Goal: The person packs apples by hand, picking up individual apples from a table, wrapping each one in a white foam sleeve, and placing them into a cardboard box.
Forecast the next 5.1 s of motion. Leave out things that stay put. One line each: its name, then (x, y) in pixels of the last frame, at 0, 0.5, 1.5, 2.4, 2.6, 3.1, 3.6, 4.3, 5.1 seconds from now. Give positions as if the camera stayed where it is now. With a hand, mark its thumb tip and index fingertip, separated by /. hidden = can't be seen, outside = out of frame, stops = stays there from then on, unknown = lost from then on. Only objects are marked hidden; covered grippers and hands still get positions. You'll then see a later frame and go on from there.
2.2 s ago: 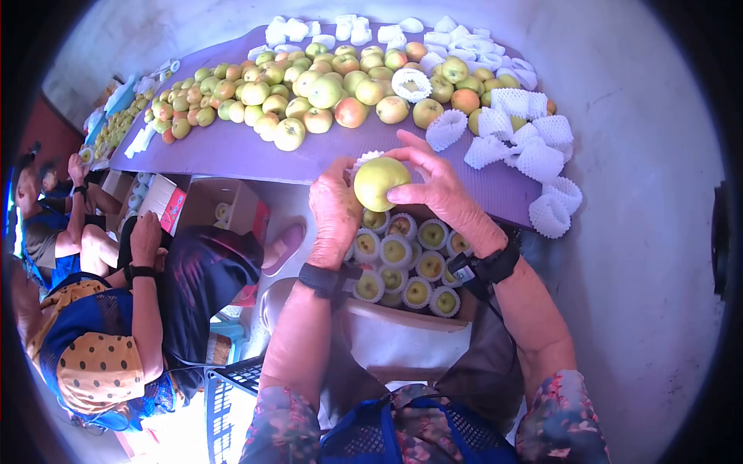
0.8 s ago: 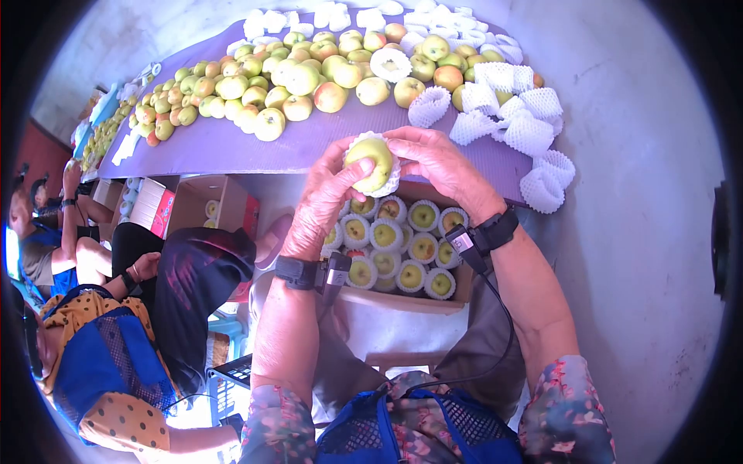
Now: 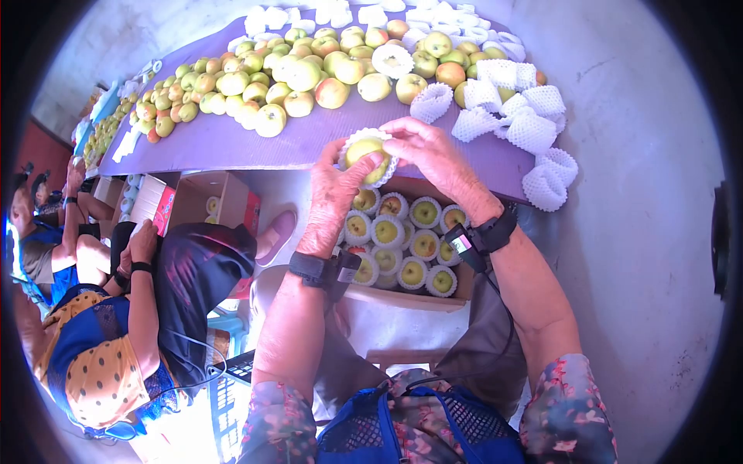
green apple: (367, 159) (374, 157) (378, 171) (372, 151) (368, 149) (376, 145) (382, 150) (400, 264) (397, 274)
white foam sleeve: (368, 158) (374, 155) (378, 171) (371, 151) (367, 149) (374, 143) (373, 150) (400, 265) (397, 275)
left hand: (377, 155)/(357, 142) (346, 143)/(354, 147) (381, 167)/(370, 152) (366, 151)/(362, 137) (363, 151)/(356, 135) (376, 155)/(360, 127) (290, 143)/(308, 138) (318, 160)/(328, 155) (362, 260)/(366, 254)
right hand: (388, 146)/(383, 133) (372, 163)/(374, 127) (382, 171)/(375, 129) (402, 136)/(392, 131) (389, 151)/(389, 129) (381, 153)/(384, 122) (395, 146)/(378, 133) (402, 264)/(397, 252) (396, 275)/(399, 263)

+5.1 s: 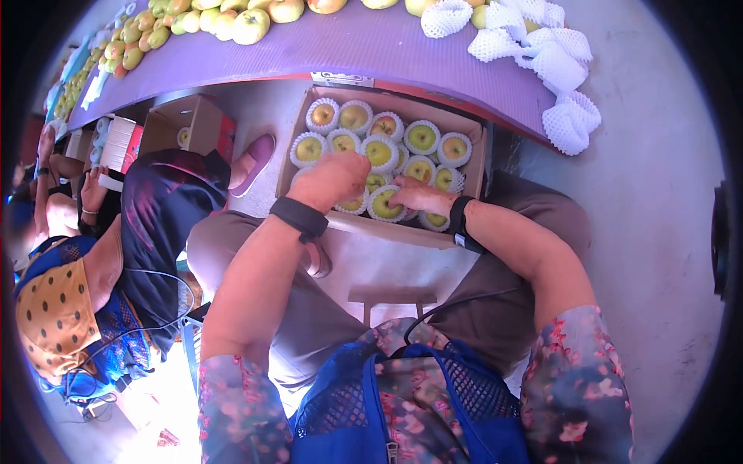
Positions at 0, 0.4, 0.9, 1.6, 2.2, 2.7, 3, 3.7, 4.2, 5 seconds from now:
white foam sleeve: (446, 17) (446, 17) (446, 17) (446, 17) (425, 14) (381, 64) (379, 79) (367, 83) (372, 76) (360, 65)
left hand: (351, 181)/(355, 175) (351, 157)/(359, 146) (352, 134)/(343, 133) (374, 137)/(361, 135) (376, 73)/(368, 51) (354, 54)/(354, 34) (358, 64)/(353, 49) (360, 69)/(348, 48) (370, 74)/(356, 63) (345, 48)/(330, 40)
right hand: (387, 204)/(390, 191) (388, 208)/(392, 188) (380, 204)/(380, 191) (428, 58)/(430, 44) (436, 26)/(437, 7) (408, 45)/(399, 25) (399, 51)/(397, 45) (382, 69)/(380, 59) (389, 64)/(382, 48) outside

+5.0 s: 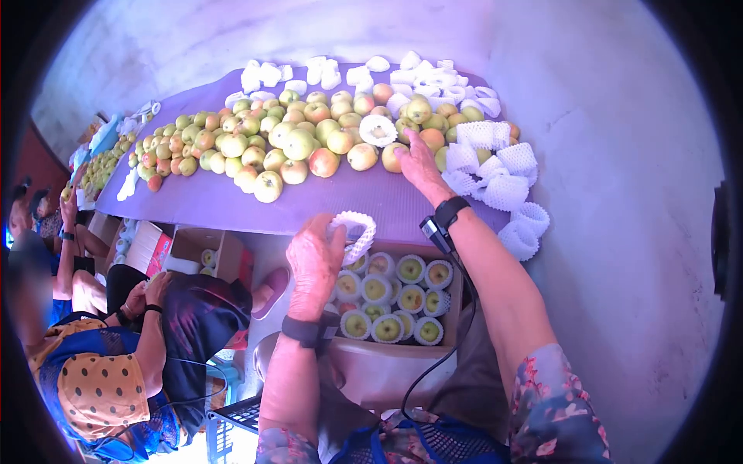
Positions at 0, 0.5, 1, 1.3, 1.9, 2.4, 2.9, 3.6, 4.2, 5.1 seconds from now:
white foam sleeve: (352, 237) (347, 232) (350, 224) (353, 215) (359, 196) (362, 205) (367, 225) (370, 218) (373, 227) (377, 236)
yellow apple: (395, 158) (398, 166) (410, 184) (373, 214) (365, 226) (376, 221) (373, 223) (372, 218) (375, 227) (378, 236)
left hand: (340, 229)/(330, 221) (335, 227)/(325, 218) (340, 218)/(325, 211) (353, 217)/(340, 216) (354, 211)/(340, 201) (349, 212)/(342, 210) (366, 220)/(360, 209) (346, 210)/(349, 209) (372, 222)/(357, 205) (375, 229)/(370, 210)
right hand: (396, 150)/(407, 131) (389, 173)/(409, 150) (406, 189)/(412, 172) (375, 233)/(371, 196) (374, 241)/(360, 208) (376, 233)/(374, 207) (370, 237)/(373, 204) (373, 229)/(374, 186) (377, 236)/(372, 198) (384, 208)/(381, 208)

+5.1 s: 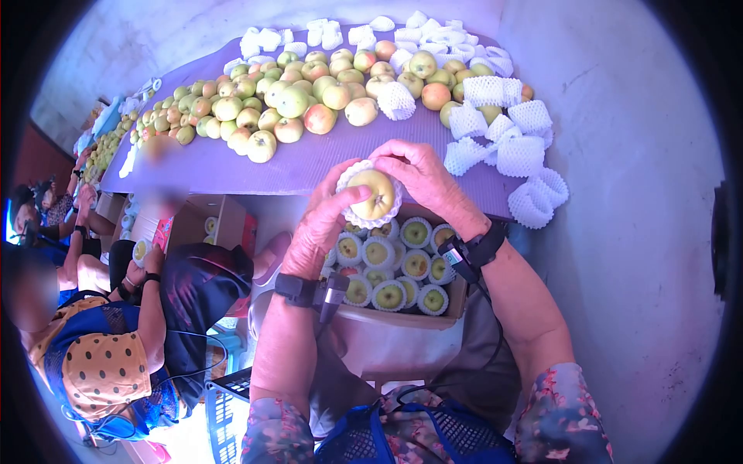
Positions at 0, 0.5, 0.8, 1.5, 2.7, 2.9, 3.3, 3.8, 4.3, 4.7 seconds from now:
white foam sleeve: (369, 194) (354, 178) (339, 173) (334, 183) (358, 201) (358, 206) (361, 207) (368, 217) (376, 223) (379, 229)
yellow apple: (370, 194) (355, 178) (352, 176) (347, 185) (360, 197) (359, 201) (362, 202) (369, 211) (376, 218) (380, 222)
left hand: (364, 185)/(363, 166) (340, 170)/(345, 156) (360, 180)/(345, 155) (365, 187)/(338, 154) (362, 195)/(347, 165) (362, 197)/(347, 165) (364, 197)/(352, 166) (370, 206)/(360, 175) (377, 214)/(367, 178) (380, 215)/(367, 182)
right hand: (377, 163)/(375, 164) (370, 188)/(369, 146) (362, 201)/(357, 149) (355, 201)/(352, 151) (359, 218)/(354, 167) (359, 215)/(355, 169) (367, 210)/(367, 178) (371, 218)/(370, 170) (378, 227)/(369, 187) (386, 226)/(374, 188)

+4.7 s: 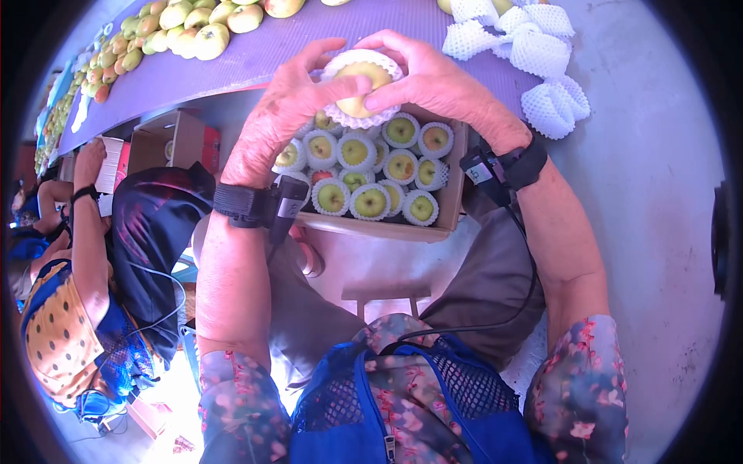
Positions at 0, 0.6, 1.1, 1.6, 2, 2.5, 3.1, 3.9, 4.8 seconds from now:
white foam sleeve: (361, 88) (371, 183) (390, 160) (400, 159) (389, 167) stops
yellow apple: (361, 88) (378, 180) (396, 159) (405, 160) (393, 169) stops
white foam sleeve: (468, 39) (468, 39) (468, 39) (468, 39) (468, 39) (468, 39) (468, 39) (468, 39) (461, 24)
left hand: (361, 83)/(343, 51) (292, 40)/(301, 43) (289, 45)/(296, 45) (307, 44)/(311, 45) (313, 47)/(317, 50) (316, 53)/(317, 52) (317, 55)/(315, 47) (317, 62)/(313, 52) (354, 61)/(347, 51)
right hand: (368, 103)/(353, 56) (393, 190)/(362, 162) (397, 167)/(392, 143) (406, 163)/(407, 142) (393, 173)/(394, 151) (393, 175)/(393, 147) (369, 171)/(372, 139) (391, 84)/(393, 70) (465, 34)/(469, 24)

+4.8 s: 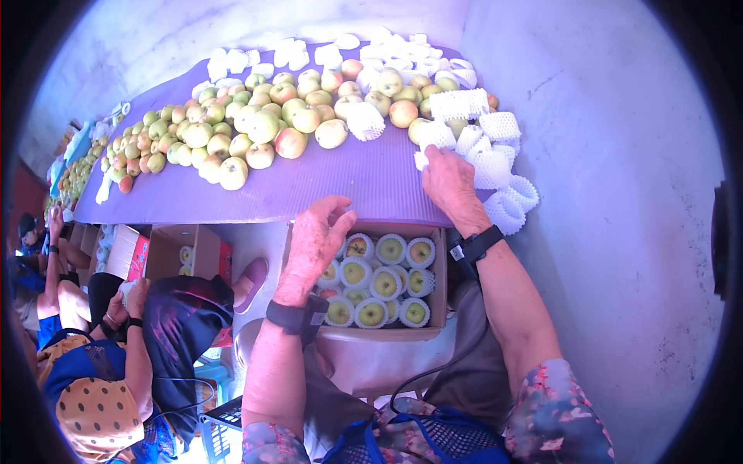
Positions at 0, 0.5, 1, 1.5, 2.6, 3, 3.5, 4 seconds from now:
white foam sleeve: (426, 160) (346, 183) (341, 199) (340, 212) (340, 222) (350, 226) (347, 235) (346, 237)
small white foam sleeve: hidden hidden (355, 214) (412, 284) stops
left hand: (351, 215)/(345, 204) (351, 199)/(329, 185) (346, 205)/(330, 186) (321, 213)/(316, 205) (332, 214)/(317, 211) (337, 218)/(327, 207) (332, 224)/(323, 213) (331, 230)/(323, 231)
right hand: (429, 170)/(432, 159) (357, 189)/(359, 181) (351, 199)/(341, 197) (357, 199)/(350, 194) (342, 223)/(346, 199) (351, 216)/(357, 200) (354, 226)/(352, 212) (349, 225)/(351, 219)

